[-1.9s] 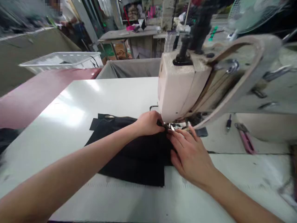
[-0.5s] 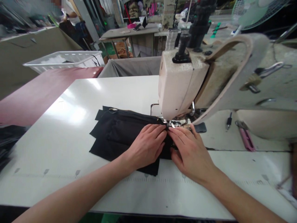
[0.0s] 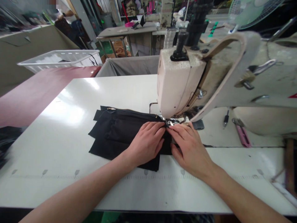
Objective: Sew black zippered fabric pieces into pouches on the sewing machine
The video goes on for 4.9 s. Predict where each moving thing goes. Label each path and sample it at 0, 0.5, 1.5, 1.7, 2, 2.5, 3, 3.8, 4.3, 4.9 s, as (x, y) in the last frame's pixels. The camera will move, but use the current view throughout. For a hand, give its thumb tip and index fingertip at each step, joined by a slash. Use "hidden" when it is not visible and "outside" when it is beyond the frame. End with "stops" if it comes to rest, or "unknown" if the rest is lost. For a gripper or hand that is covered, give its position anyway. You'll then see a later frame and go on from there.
black zippered fabric pouch: (128, 135) (128, 135) (126, 134) (125, 133) (127, 133) (130, 134) (130, 134) (127, 136) (128, 127) (130, 122)
left hand: (163, 138)/(167, 131) (165, 147)/(161, 148) (157, 140)/(153, 144) (154, 130)/(153, 133) (164, 146)/(169, 143) (168, 154)/(171, 151) (168, 155)/(171, 152) (163, 147)/(169, 136) (163, 136)/(166, 126) (157, 138)/(166, 139)
right hand: (174, 143)/(166, 130) (180, 155)/(169, 144) (163, 144)/(165, 147) (161, 146)/(166, 147) (165, 147)/(166, 149) (168, 152)/(164, 152) (176, 165)/(166, 155) (179, 157)/(165, 152) (180, 150)/(167, 139) (180, 149)/(167, 137)

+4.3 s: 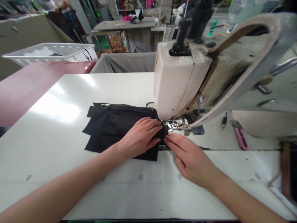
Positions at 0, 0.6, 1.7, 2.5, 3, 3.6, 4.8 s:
black zippered fabric pouch: (123, 128) (125, 123) (135, 177) (132, 174) (130, 173) (131, 173) (135, 173)
left hand: (160, 138)/(164, 127) (154, 140)/(163, 141) (146, 149)/(152, 132) (122, 142)/(143, 134) (156, 170)/(167, 144) (164, 139)/(169, 132) (160, 127)/(158, 129)
right hand: (178, 154)/(164, 141) (177, 152)/(164, 140) (184, 165)/(170, 155) (169, 143)/(163, 142) (170, 138)/(167, 142) (167, 137)/(167, 142) (166, 146)/(163, 129)

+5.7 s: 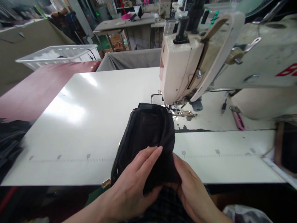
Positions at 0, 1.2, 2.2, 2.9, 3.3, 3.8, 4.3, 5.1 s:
black zippered fabric pouch: (145, 147) (145, 149) (149, 149) (145, 143) (146, 129) (146, 112) (145, 100) (140, 124)
left hand: (155, 184)/(161, 147) (162, 178)/(170, 174) (169, 187)/(175, 185) (165, 144)/(170, 131) (158, 156)/(168, 148) (156, 134)/(167, 128) (157, 118)/(167, 114) (155, 135)/(171, 128)
right hand: (174, 153)/(161, 150) (173, 172)/(166, 177) (179, 207)/(165, 191) (177, 168)/(166, 165) (181, 153)/(168, 147) (180, 132)/(167, 127) (178, 131)/(169, 120) (178, 134)/(173, 139)

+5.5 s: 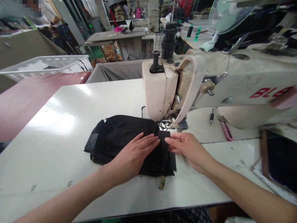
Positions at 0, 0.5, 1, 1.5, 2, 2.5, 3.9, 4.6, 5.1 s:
black zippered fabric pouch: (130, 144) (130, 144) (130, 144) (131, 143) (131, 141) (129, 139) (126, 139) (130, 138) (128, 136)
left hand: (144, 152)/(162, 141) (160, 132)/(159, 133) (156, 131)/(156, 132) (156, 129)/(156, 129) (157, 126)/(157, 129) (156, 123)/(155, 123) (154, 146)/(158, 145) (163, 151)/(166, 151) (163, 149)/(165, 149)
right hand: (162, 140)/(164, 142) (161, 139)/(161, 133) (164, 144)/(158, 137) (166, 142)/(159, 134) (167, 141)/(158, 133) (168, 140)/(159, 132) (161, 147)/(161, 151) (167, 149)/(162, 153) (169, 148)/(168, 156)

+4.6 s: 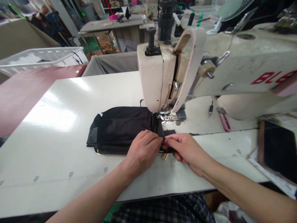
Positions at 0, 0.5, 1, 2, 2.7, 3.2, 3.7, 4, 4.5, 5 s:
black zippered fabric pouch: (127, 130) (126, 128) (127, 127) (126, 127) (127, 126) (125, 131) (125, 131) (125, 130) (125, 130) (124, 124)
left hand: (161, 142)/(164, 142) (161, 140)/(163, 140) (157, 141)/(161, 142) (157, 140)/(159, 144) (158, 141)/(160, 143) (161, 142)/(164, 143) (164, 144)/(164, 144) (160, 142)/(163, 144) (157, 144)/(164, 144) (157, 134)/(161, 134)
right hand: (165, 140)/(160, 144) (167, 140)/(166, 147) (173, 143)/(166, 138) (169, 132)/(162, 132) (167, 134)/(161, 128) (176, 148)/(170, 137) (177, 144)/(162, 134) (177, 143)/(161, 134) (176, 143)/(160, 134) (172, 140)/(160, 125)

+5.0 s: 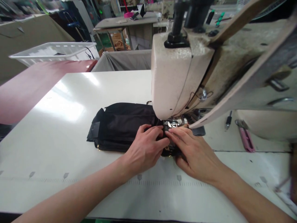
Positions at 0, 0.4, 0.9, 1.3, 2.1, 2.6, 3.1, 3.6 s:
black zippered fabric pouch: (127, 128) (128, 123) (129, 125) (128, 125) (128, 118) (129, 112) (130, 112) (124, 123)
left hand: (163, 143)/(167, 144) (161, 142)/(167, 140) (160, 143)/(166, 140) (158, 144)/(165, 142) (159, 134)/(164, 133) (159, 126)/(164, 127) (159, 125)/(163, 128) (153, 150)/(152, 147)
right hand: (179, 152)/(166, 133) (176, 180)/(165, 156) (172, 159)/(166, 143) (175, 158)/(167, 146) (171, 150)/(166, 140) (172, 148)/(166, 133) (171, 149)/(165, 134) (182, 144)/(174, 135)

